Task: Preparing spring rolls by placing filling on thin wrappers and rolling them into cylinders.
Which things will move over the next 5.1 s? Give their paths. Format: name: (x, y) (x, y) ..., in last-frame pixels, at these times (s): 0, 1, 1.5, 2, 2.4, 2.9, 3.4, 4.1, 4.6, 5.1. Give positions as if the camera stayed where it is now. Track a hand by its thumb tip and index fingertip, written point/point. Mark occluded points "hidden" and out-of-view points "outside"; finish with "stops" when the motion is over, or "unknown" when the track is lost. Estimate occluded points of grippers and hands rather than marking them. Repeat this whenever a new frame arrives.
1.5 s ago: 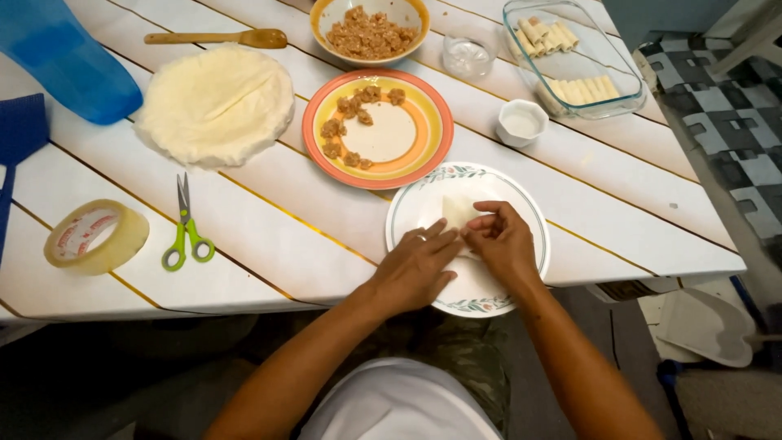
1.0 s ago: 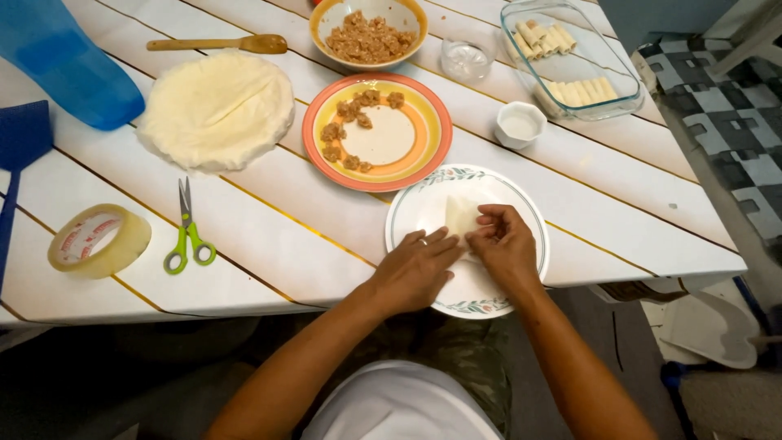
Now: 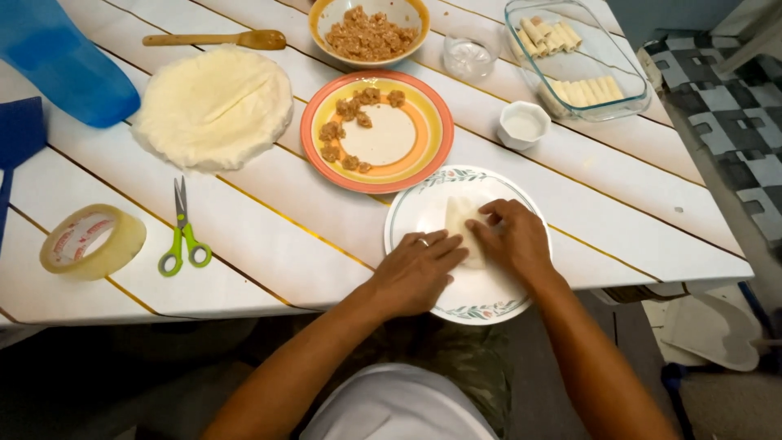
left hand: (450, 278)/(467, 254) (462, 283)/(469, 247) (467, 291)/(475, 257) (467, 290)/(472, 255) (469, 289)/(475, 253) (474, 292)/(480, 255) (465, 294)/(476, 253) stops
right hand: (473, 224)/(481, 212) (461, 224)/(467, 187) (461, 228)/(467, 181) (469, 202)/(479, 151) (462, 213)/(475, 163) (451, 202)/(467, 149) (505, 160)/(521, 128) (512, 151)/(523, 134) (464, 254)/(446, 220) (468, 230)/(454, 197)

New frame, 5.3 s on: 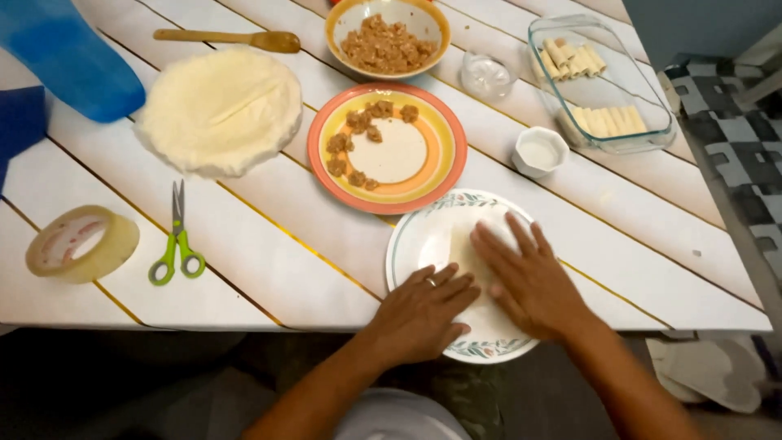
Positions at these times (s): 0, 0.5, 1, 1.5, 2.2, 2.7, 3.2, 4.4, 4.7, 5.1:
left hand: (464, 331)/(480, 290) (470, 330)/(481, 293) (469, 328)/(483, 290) (468, 331)/(479, 294) (470, 331)/(479, 294) (469, 331)/(479, 292) (461, 330)/(475, 272) (437, 312)/(470, 262) (431, 311)/(470, 259) (441, 311)/(471, 279)
right hand: (489, 288)/(475, 237) (485, 303)/(476, 258) (469, 270)/(457, 233) (489, 311)/(478, 260) (471, 291)/(457, 249) (538, 204)/(542, 177) (529, 189)/(536, 161) (463, 298)/(462, 289) (456, 301)/(460, 293) (465, 315)/(473, 292)

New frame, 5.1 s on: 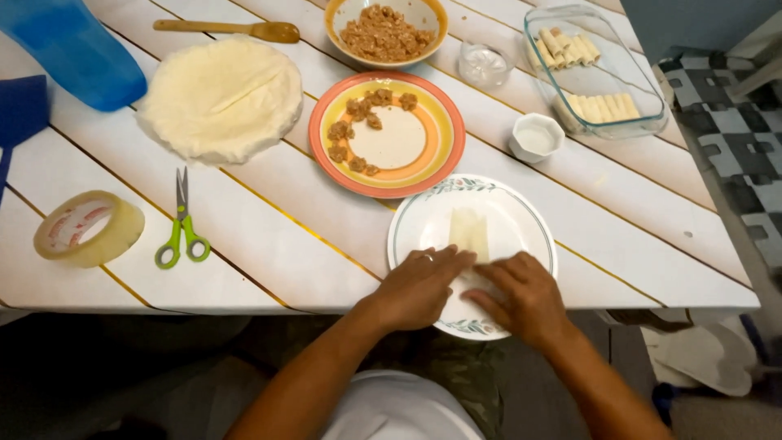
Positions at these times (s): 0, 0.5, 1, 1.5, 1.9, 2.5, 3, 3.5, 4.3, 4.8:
left hand: (443, 288)/(472, 257) (450, 286)/(470, 248) (453, 286)/(465, 264) (456, 284)/(465, 271) (457, 286)/(467, 268) (458, 286)/(469, 262) (454, 283)/(462, 270) (458, 272)/(455, 273) (461, 268)/(460, 268) (463, 264)/(464, 262)
right hand: (467, 291)/(474, 269) (475, 287)/(477, 266) (472, 287)/(478, 265) (473, 289)/(480, 261) (475, 264)/(472, 226) (495, 249)/(482, 204) (481, 284)/(475, 271) (481, 280)/(477, 270) (481, 273)/(478, 266) (484, 276)/(479, 261)

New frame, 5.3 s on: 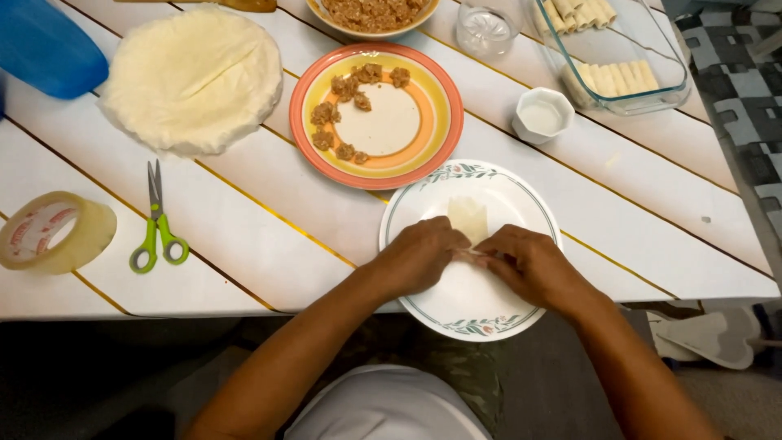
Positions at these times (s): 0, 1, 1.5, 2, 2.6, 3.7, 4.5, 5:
left hand: (453, 251)/(462, 254) (449, 257)/(450, 256) (454, 255)/(452, 254) (455, 254)/(452, 251) (451, 244)/(457, 239) (447, 244)/(452, 238) (454, 242)/(452, 232) (456, 235)/(453, 231)
right hand: (482, 261)/(476, 251) (481, 264)/(478, 256) (488, 262)/(482, 253) (488, 259)/(483, 253) (484, 250)/(483, 243) (485, 247)/(482, 240) (486, 243)/(482, 235) (482, 243)/(481, 222)

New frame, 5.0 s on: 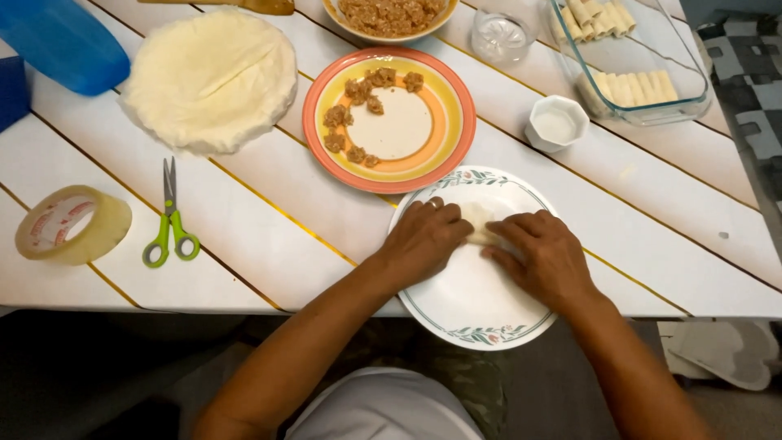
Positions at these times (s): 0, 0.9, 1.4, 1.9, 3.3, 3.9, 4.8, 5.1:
spring roll wrapper with filling: (479, 229) (475, 236) (471, 237) (470, 235) (475, 220) (471, 233) (451, 262) (455, 266)
left hand: (465, 239)/(462, 235) (460, 235)/(463, 231) (459, 244)/(462, 231) (456, 240)/(460, 230) (467, 228)/(463, 221) (460, 234)/(459, 231) (450, 270)/(457, 248) (449, 270)/(456, 251)
right hand: (491, 248)/(491, 228) (491, 248)/(488, 235) (488, 248)/(481, 241) (489, 245)/(482, 236) (486, 227)/(481, 216) (471, 241)/(470, 228) (461, 274)/(457, 259) (458, 281)/(471, 240)

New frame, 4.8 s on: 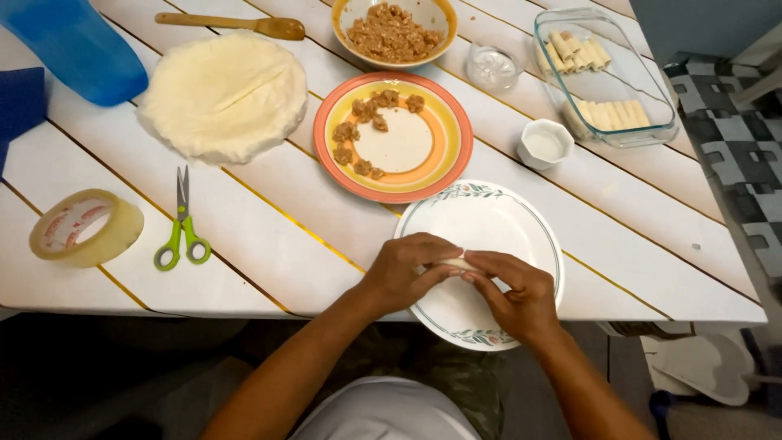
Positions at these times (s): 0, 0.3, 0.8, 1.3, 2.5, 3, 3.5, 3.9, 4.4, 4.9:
spring roll wrapper with filling: (457, 263) (461, 265) (457, 266) (452, 272) (454, 283) (454, 288) (453, 281) (452, 288) (595, 148) (598, 91)
left hand: (456, 270)/(463, 249) (456, 269)/(463, 252) (448, 270)/(454, 252) (449, 276)/(454, 259) (453, 292)/(457, 274) (449, 291)/(456, 275) (448, 290)/(452, 261) (445, 286)/(454, 280) (425, 260)/(413, 221) (396, 267)/(380, 232)
right hand: (467, 273)/(463, 259) (464, 280)/(476, 242) (462, 287)/(479, 244) (463, 282)/(465, 266) (463, 295)/(463, 277) (464, 298)/(462, 285) (463, 295)/(466, 279) (455, 295)/(451, 282) (600, 161)/(606, 161) (599, 95)/(606, 100)

